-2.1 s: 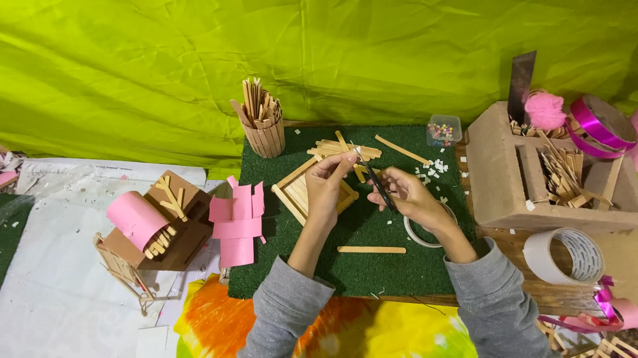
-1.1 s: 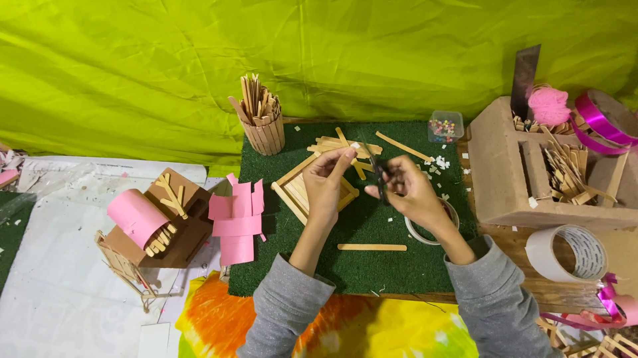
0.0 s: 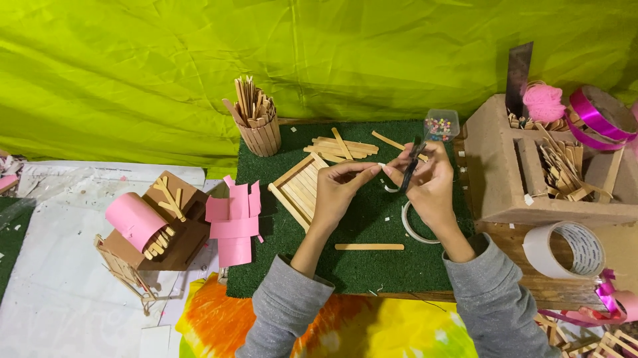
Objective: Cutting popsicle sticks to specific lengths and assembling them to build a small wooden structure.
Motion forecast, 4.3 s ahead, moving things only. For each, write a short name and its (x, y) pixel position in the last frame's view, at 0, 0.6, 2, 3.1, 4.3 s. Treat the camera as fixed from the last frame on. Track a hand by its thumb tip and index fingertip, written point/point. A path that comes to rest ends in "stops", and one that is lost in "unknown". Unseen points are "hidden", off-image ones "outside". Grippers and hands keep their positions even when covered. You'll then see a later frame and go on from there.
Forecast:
black and green scissors: (412, 165) (414, 165) (385, 185) (381, 184) (379, 186)
small white tape piece: (382, 165) (383, 166) (357, 149) (360, 154) (357, 154)
left hand: (382, 170)/(380, 162) (378, 174)/(378, 167) (354, 154)/(356, 153) (361, 159)/(363, 159) (358, 159)/(360, 159)
right hand: (386, 169)/(408, 146) (387, 169)/(407, 147) (371, 203)/(374, 184) (372, 206)/(373, 190) (371, 204)/(373, 197)

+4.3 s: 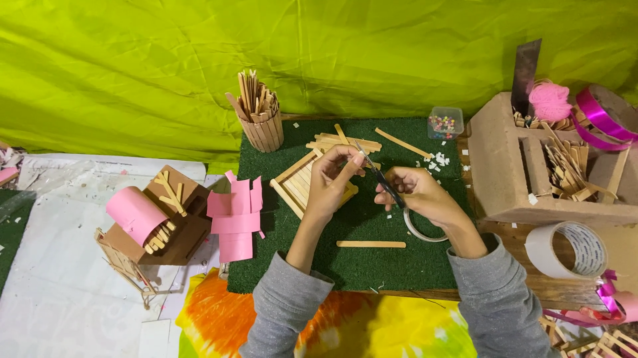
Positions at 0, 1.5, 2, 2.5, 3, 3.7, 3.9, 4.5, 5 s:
black and green scissors: (385, 183) (403, 171) (434, 201) (435, 212) stops
wooden popsicle stick: (371, 244) (371, 244) (371, 244) (371, 244) (371, 244) (384, 188) (386, 164) (388, 157) (400, 143)
small white tape piece: (361, 151) (370, 137) (349, 124) (354, 127) (359, 127) (358, 136) (355, 136) (342, 138) (346, 136)
small white tape piece: hidden hidden hidden (384, 170) (387, 173) (388, 160) (388, 157) (389, 145) (373, 156)
left hand: (362, 156)/(363, 156) (368, 171)/(370, 139) (367, 156)/(351, 125) (349, 152)/(353, 129) (359, 156)/(358, 129) (361, 153)/(357, 138) (367, 161)/(353, 139) (359, 159)/(342, 140) (361, 161)/(346, 141)
right hand: (374, 201)/(375, 194) (415, 183)/(415, 160) (446, 224)/(462, 196) (392, 175)/(389, 167) (394, 175)/(392, 174) (395, 190)/(388, 168) (390, 162)/(389, 138) (391, 143)/(394, 144) (379, 156)/(378, 154)

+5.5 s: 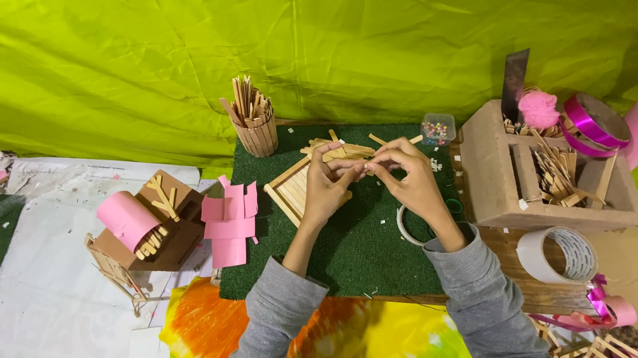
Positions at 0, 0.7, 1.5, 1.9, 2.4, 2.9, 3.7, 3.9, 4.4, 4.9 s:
wooden popsicle stick: (393, 152) (393, 151) (397, 148) (388, 151) (388, 146) (377, 191) (375, 189) (375, 186) (365, 165) (383, 170)
small white tape piece: (341, 141) (336, 140) (337, 141) (331, 141) (330, 140) (373, 163) (369, 157) (373, 156) hidden hidden
small white tape piece: (366, 166) (366, 164) (366, 162) (364, 161) (370, 190) (376, 220) (377, 214) (376, 214) hidden hidden
left hand: (359, 169)/(340, 146) (363, 169)/(337, 144) (366, 167)/(337, 144) (359, 166)/(331, 144) (356, 163)/(330, 143) (379, 181)/(372, 164) (376, 176)/(368, 156) (377, 178)/(371, 155) (360, 164)/(356, 145) (360, 166)/(360, 162)
right hand: (372, 164)/(370, 163) (371, 165)/(370, 163) (369, 163)/(373, 164) (387, 151)/(397, 141) (414, 138)/(419, 125) (379, 163)/(376, 152) (371, 162)/(372, 154) (374, 157)/(376, 154) (367, 171)/(374, 148) (374, 168)/(373, 164)

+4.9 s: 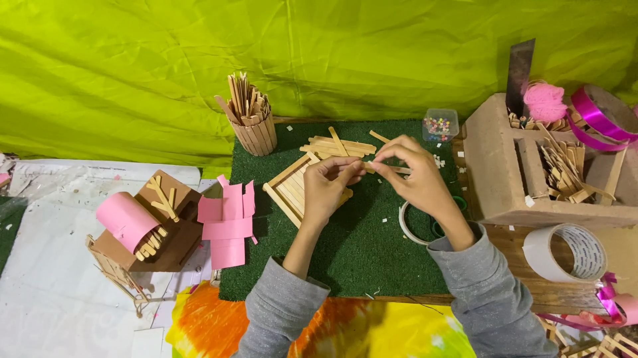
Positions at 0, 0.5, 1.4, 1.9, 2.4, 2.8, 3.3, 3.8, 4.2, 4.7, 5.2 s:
wooden popsicle stick: (384, 168) (373, 172) (374, 172) (374, 171) (374, 170) (378, 152) (386, 150) (388, 159) (366, 201) (367, 204) (365, 194)
small white tape piece: hidden hidden hidden hidden hidden (409, 149) (416, 137) (412, 142) (379, 173) (377, 173) (372, 163)
left hand: (361, 164)/(361, 159) (363, 172)/(368, 164) (366, 174)/(371, 167) (369, 173)/(373, 164) (368, 172)/(373, 165) (352, 158)/(351, 150) (359, 163)/(348, 150) (368, 180)/(368, 165) (376, 184)/(377, 173) (375, 188)/(374, 176) (371, 182)/(372, 166)
right hand: (374, 166)/(373, 161) (373, 170)/(370, 171) (371, 170)/(372, 170) (374, 169)/(373, 169) (380, 162)/(378, 173) (399, 159)/(404, 146) (409, 142)/(413, 132) (412, 145)/(413, 133) (379, 176)/(377, 164) (377, 178)/(374, 159) (380, 165)/(376, 155)

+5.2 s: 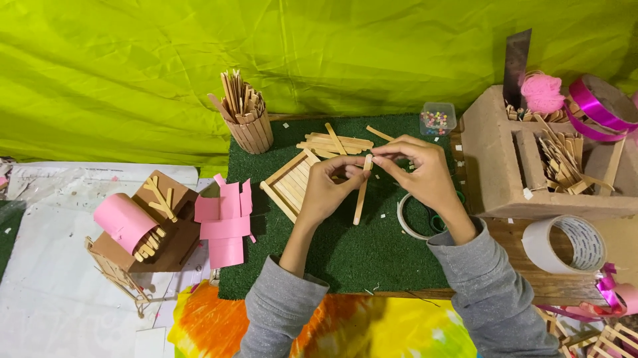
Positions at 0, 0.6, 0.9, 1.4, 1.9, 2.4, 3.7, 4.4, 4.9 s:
left hand: (368, 178)/(369, 161) (370, 177)/(369, 161) (370, 177)/(368, 162) (371, 178)/(369, 162) (370, 179)/(369, 163) (368, 179)/(369, 161) (372, 178)/(370, 163) (374, 179)/(372, 167) (379, 187)/(373, 164)
right hand: (377, 160)/(373, 150) (372, 161)/(365, 156) (374, 161)/(367, 158) (374, 162)/(367, 159) (375, 161)/(367, 159) (374, 161)/(367, 159) (373, 167)/(367, 159) (376, 169)/(372, 159) (381, 164)/(397, 154)

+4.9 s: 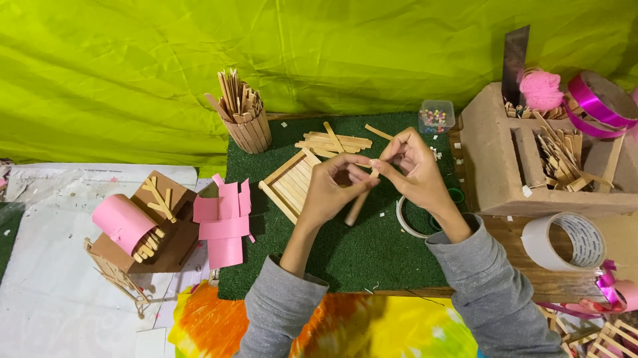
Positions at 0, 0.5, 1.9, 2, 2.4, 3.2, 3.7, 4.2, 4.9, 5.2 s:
wooden popsicle stick: (362, 197) (362, 189) (362, 197) (362, 197) (361, 195) (361, 189) (360, 187) (360, 187) (361, 187) (363, 183)
left hand: (378, 185)/(372, 162) (375, 176)/(371, 161) (376, 179)/(372, 165) (376, 179)/(372, 165) (376, 178)/(372, 164) (372, 174)/(370, 166) (372, 174)/(369, 166) (371, 174)/(369, 167) (374, 173)/(372, 163) (372, 169)/(368, 155)
right hand: (380, 162)/(396, 152) (375, 164)/(372, 154) (377, 163)/(372, 162) (376, 164)/(371, 163) (375, 165)/(373, 160) (372, 160)/(374, 161) (373, 161)/(376, 161) (371, 160)/(375, 161) (387, 157)/(387, 156) (431, 163)/(434, 161)

